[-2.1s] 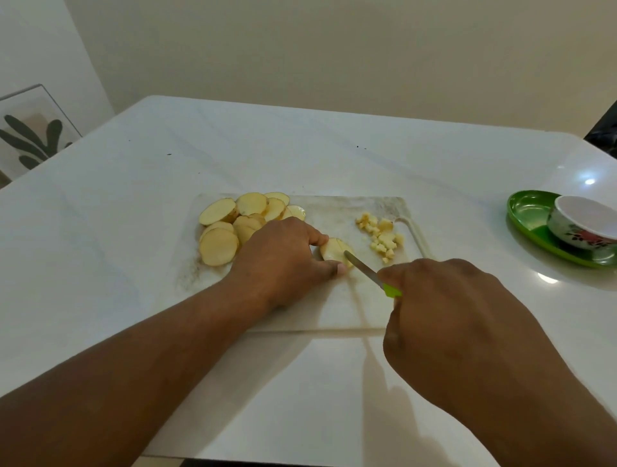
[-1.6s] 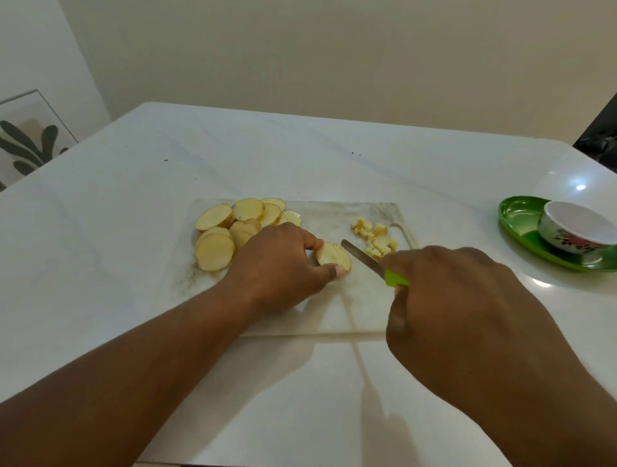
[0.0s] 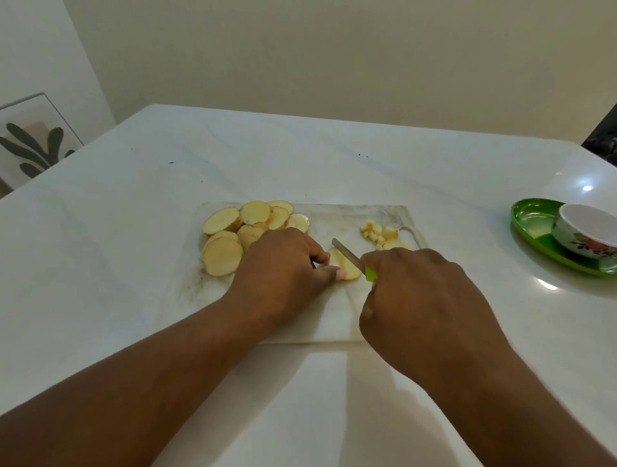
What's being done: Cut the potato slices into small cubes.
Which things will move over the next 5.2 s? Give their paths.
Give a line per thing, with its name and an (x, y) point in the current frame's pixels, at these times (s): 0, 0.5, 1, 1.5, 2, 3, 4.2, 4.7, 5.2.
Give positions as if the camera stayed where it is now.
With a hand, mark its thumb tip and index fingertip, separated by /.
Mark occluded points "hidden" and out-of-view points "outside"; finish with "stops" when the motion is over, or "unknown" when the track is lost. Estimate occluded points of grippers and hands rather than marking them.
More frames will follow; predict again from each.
green-handled knife: (363, 269) (380, 297) (391, 282) (386, 267) (404, 266) (375, 265) (392, 280) (361, 271) (395, 300)
left hand: (344, 263)/(330, 253) (345, 265)/(329, 257) (347, 264)/(333, 246) (346, 271)/(339, 245) (361, 280)/(355, 208) (348, 268)/(339, 191) (341, 265)/(341, 177) stops
right hand: (372, 284)/(361, 266) (395, 316)/(385, 300) (402, 286)/(393, 277) (404, 278)/(387, 258) (426, 282)/(397, 244) (390, 275)/(370, 253) (402, 283)/(398, 275) (364, 283)/(350, 250) (401, 290)/(409, 295)

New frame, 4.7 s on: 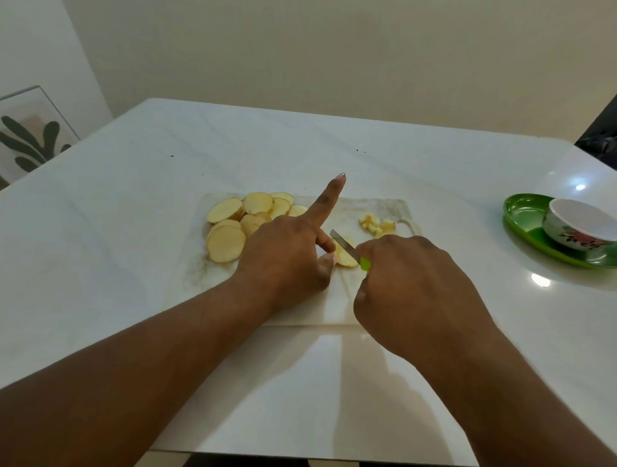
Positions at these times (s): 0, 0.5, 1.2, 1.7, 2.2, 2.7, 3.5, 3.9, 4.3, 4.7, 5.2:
green-handled knife: (359, 259) (390, 283) (365, 274) (382, 267) (356, 254) (367, 277) (400, 267) (362, 224) (351, 212) (361, 211) (358, 217)
left hand: (336, 252)/(338, 164) (338, 253)/(337, 167) (335, 252)/(330, 162) (338, 253)/(334, 163) (334, 251)/(332, 166) (337, 250)/(338, 167) (340, 244)/(349, 187) (337, 248)/(352, 228) (345, 247)/(347, 246) (358, 251)/(345, 245) (361, 249)/(359, 219)
right hand: (361, 270)/(348, 240) (396, 274)/(403, 277) (370, 282)/(354, 250) (397, 273)/(378, 251) (362, 261)/(350, 237) (377, 284)/(357, 255) (406, 282)/(393, 245) (365, 243)/(372, 243) (357, 243)/(360, 237) (368, 239)/(364, 231) (364, 246)/(363, 235)

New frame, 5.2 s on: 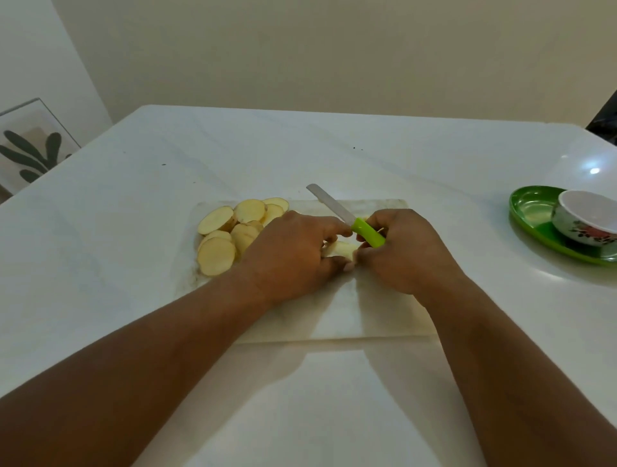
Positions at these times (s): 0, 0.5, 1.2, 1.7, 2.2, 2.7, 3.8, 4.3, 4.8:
green-handled knife: (353, 222) (351, 219) (356, 232) (355, 229) (375, 243) (373, 263) (370, 273) (383, 276) (366, 280)
left hand: (357, 257)/(354, 225) (350, 257)/(347, 228) (315, 250)/(339, 227) (316, 246)/(334, 230) (348, 264)/(347, 248) (342, 252)/(342, 247) (341, 253)/(338, 250) (345, 253)/(341, 249) (334, 248)/(337, 247)
right hand: (361, 253)/(359, 242) (360, 245)/(355, 235) (370, 257)/(367, 245) (369, 256)/(364, 240) (391, 256)/(373, 223) (382, 279)/(370, 251) (380, 288)/(364, 255) (395, 290)/(378, 261) (378, 296)/(361, 270)

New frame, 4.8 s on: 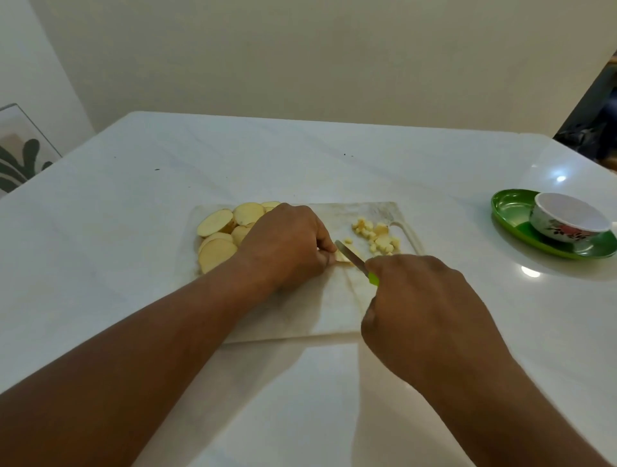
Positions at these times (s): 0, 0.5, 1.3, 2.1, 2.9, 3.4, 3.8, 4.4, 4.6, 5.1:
green-handled knife: (367, 273) (372, 262) (371, 287) (351, 263) (378, 304) (373, 232) (375, 261) (364, 268) (355, 263) (372, 262)
round potato slice: (344, 252) (344, 252) (347, 252) (339, 253) (346, 253) (346, 253) (348, 248) (356, 243) (357, 240) (365, 238)
left hand: (332, 247)/(334, 247) (332, 248)/(333, 246) (333, 247)/(333, 246) (324, 245)/(324, 249) (324, 244)/(328, 246) (343, 245)/(330, 244) (314, 241)/(317, 231) (312, 232)/(314, 225) (289, 225)/(299, 212) (265, 204)/(272, 191)
right hand: (379, 289)/(362, 265) (384, 277)/(368, 257) (381, 300)/(361, 278) (359, 275)/(342, 246) (391, 321)/(368, 299) (383, 250)/(388, 250) (393, 281)/(371, 248) (378, 293)/(366, 270) (370, 288)/(359, 270) (387, 283)/(374, 257)

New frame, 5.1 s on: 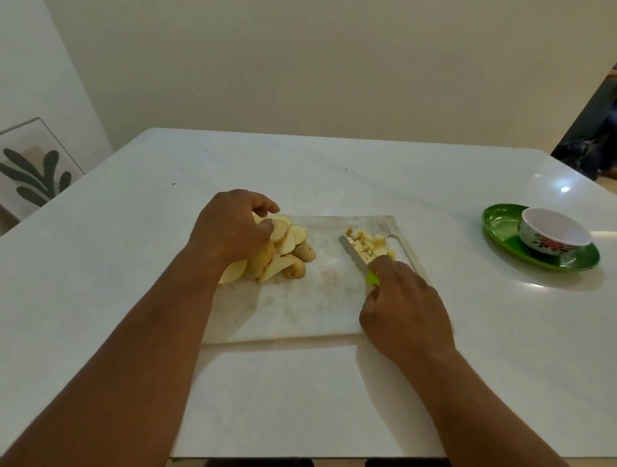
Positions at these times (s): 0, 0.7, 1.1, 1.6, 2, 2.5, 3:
green-handled knife: (367, 272) (281, 208) (306, 187) (342, 220) (345, 218) (366, 270) (361, 270)
round potato slice: (277, 229) (273, 227) (283, 220) (343, 260) (332, 263) stops
left hand: (272, 218)/(278, 207) (273, 226)/(270, 214) (270, 219)/(271, 205) (333, 277)/(336, 248) (331, 272)/(332, 249) (338, 273)/(336, 255) (337, 270)/(331, 254)
right hand: (381, 291)/(370, 268) (282, 229)/(288, 235) (294, 215)/(300, 217) (346, 247)/(355, 251) (340, 226)/(348, 242) (383, 282)/(368, 257) (373, 287)/(360, 278)

